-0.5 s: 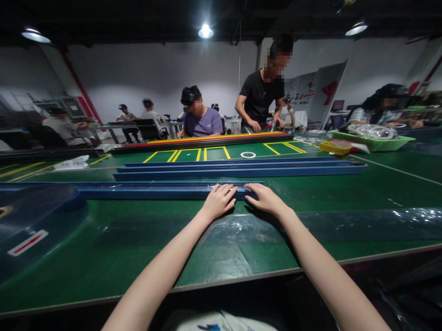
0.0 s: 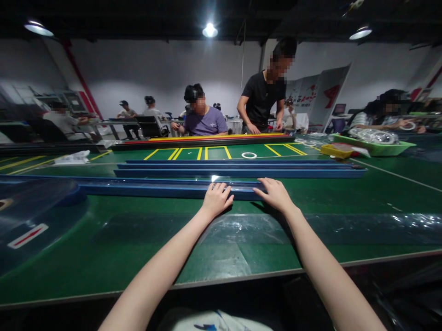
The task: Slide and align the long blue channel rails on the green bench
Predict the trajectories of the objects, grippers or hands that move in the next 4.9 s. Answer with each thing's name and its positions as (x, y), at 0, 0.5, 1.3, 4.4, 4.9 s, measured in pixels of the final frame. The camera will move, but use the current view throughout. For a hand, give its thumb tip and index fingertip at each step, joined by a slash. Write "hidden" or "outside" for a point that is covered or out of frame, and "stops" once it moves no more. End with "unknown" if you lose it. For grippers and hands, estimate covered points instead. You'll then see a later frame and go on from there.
right hand: (255, 190)/(257, 183) (254, 201)/(256, 185) (247, 205)/(246, 190) unknown

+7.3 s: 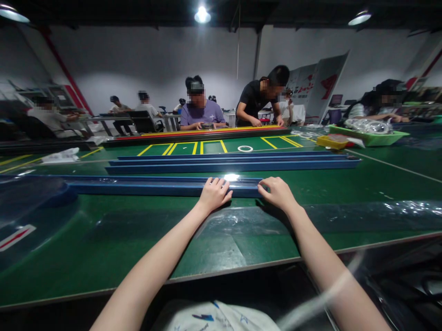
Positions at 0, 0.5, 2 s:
right hand: (259, 186)/(259, 188) (267, 177)/(265, 181) (262, 184)/(263, 186)

